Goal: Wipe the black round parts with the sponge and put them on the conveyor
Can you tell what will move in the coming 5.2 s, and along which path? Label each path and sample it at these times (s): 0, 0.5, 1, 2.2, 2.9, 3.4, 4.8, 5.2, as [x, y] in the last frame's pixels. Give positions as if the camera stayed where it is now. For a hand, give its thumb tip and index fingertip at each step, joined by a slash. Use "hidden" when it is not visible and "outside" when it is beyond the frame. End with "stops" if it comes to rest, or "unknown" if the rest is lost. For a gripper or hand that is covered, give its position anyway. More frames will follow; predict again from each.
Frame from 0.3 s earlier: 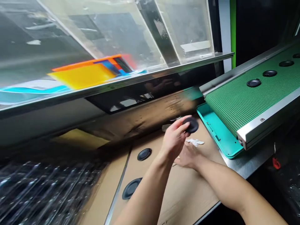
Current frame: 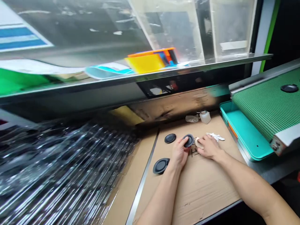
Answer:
cream half-round sponge: [198, 142] [184, 137] [181, 137] [183, 146] [193, 136] [187, 145] [188, 136] [184, 141]
right hand: [197, 147]/[199, 144] [194, 141]/[194, 134] [190, 144]/[189, 136] [190, 148]/[188, 140] [197, 140]/[197, 132] [194, 143]/[193, 140] [194, 138]/[195, 134] [191, 141]/[193, 136]

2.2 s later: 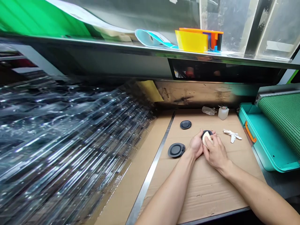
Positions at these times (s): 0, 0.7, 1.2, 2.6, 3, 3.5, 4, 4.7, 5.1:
cream half-round sponge: [207, 137] [216, 130] [212, 138] [213, 129] [208, 133] [222, 129] [218, 150] stops
small white cloth: [232, 135] [232, 135] [232, 135] [232, 135] [232, 135] [232, 135] [224, 136] [210, 137] [210, 135]
left hand: [203, 128]/[211, 129] [205, 129]/[211, 130] [203, 127]/[209, 126] [205, 129]/[211, 129] [205, 129]/[211, 129] [200, 130]/[206, 125] [196, 126]/[205, 124] [206, 129]/[214, 128] [206, 129]/[214, 128]
right hand: [207, 141]/[206, 132] [214, 135]/[215, 127] [212, 137]/[211, 133] [212, 132]/[212, 128] [208, 134]/[210, 129] [223, 129]/[223, 124] [222, 131]/[222, 135] [209, 138]/[208, 136] [212, 139]/[211, 138]

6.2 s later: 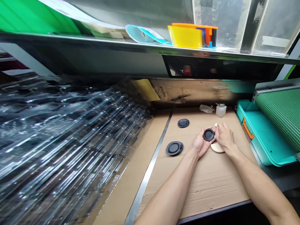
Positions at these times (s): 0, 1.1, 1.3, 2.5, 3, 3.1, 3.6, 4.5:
black round plastic cap: [209, 134] [203, 131] [208, 135] [211, 133] [209, 133] [210, 133] [210, 134] [212, 137]
small white cloth: [216, 126] [223, 128] [219, 128] [222, 102] [220, 123] [220, 133] [220, 134] [217, 134]
left hand: [203, 127]/[212, 127] [196, 126]/[209, 127] [201, 125]/[213, 129] [206, 123]/[217, 130] [202, 122]/[214, 128] [204, 123]/[216, 129] [205, 123]/[217, 131] [209, 126]/[218, 140]
right hand: [218, 129]/[218, 129] [223, 128]/[222, 127] [218, 127]/[217, 127] [226, 101]/[224, 101] [220, 119]/[220, 119] [217, 127]/[216, 127] [216, 128]/[215, 130] [215, 132]/[214, 133]

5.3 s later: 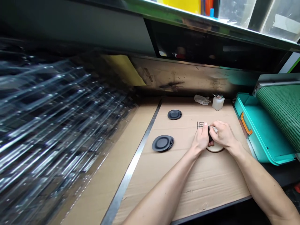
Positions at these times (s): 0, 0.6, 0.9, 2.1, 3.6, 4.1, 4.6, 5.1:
black round plastic cap: [210, 134] [210, 133] [211, 137] [199, 127] [203, 127] stops
cream half-round sponge: [215, 148] [215, 148] [215, 148] [215, 148] [211, 123] [208, 135] [212, 124] [212, 122]
small white cloth: [214, 129] [216, 129] [218, 131] [225, 126] [242, 135] stops
left hand: [207, 121]/[215, 138] [207, 122]/[214, 138] [208, 123]/[214, 141] [193, 121]/[206, 121] [198, 120]/[206, 117] [202, 121]/[210, 119] [199, 122]/[207, 118] [199, 121]/[207, 118]
right hand: [212, 127]/[210, 129] [212, 128]/[210, 129] [212, 128]/[210, 129] [222, 125]/[221, 123] [209, 128]/[210, 119] [209, 132]/[208, 132] [210, 125]/[211, 124] [210, 124]/[213, 123]

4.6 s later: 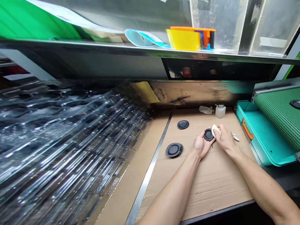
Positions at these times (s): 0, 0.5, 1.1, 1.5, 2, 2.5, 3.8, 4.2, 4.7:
black round plastic cap: [209, 134] [208, 133] [201, 132] [198, 131] [200, 132] [206, 134] [208, 135] [207, 135] [200, 133]
cream half-round sponge: [215, 131] [215, 128] [216, 131] [212, 137] [214, 131] [209, 141] [215, 143] [212, 136] [216, 137]
left hand: [203, 129]/[210, 126] [203, 129]/[211, 125] [196, 130]/[201, 125] [190, 127]/[200, 124] [194, 127]/[204, 126] [201, 128]/[212, 129] [203, 129]/[212, 130] [203, 129]/[211, 129] [193, 129]/[201, 126]
right hand: [213, 131]/[214, 130] [214, 131]/[216, 129] [216, 132]/[218, 129] [212, 136]/[214, 134] [216, 128]/[216, 128] [209, 137]/[208, 138] [213, 138]/[214, 140] [213, 134]/[212, 134] [216, 133]/[216, 134]

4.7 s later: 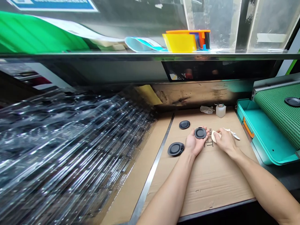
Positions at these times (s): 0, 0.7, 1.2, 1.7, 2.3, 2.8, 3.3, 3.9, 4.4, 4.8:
black round plastic cap: [200, 133] [198, 132] [199, 131] [206, 133] [206, 133] [201, 132] [201, 133] [173, 138] [172, 148] [176, 147]
left hand: [194, 129]/[202, 126] [191, 128]/[199, 126] [194, 123]/[200, 126] [214, 134]/[207, 126] [216, 135]/[197, 123] [195, 129]/[204, 127] [195, 129]/[204, 129] [183, 136]/[177, 135] [177, 146]/[177, 144] [180, 148]/[175, 144]

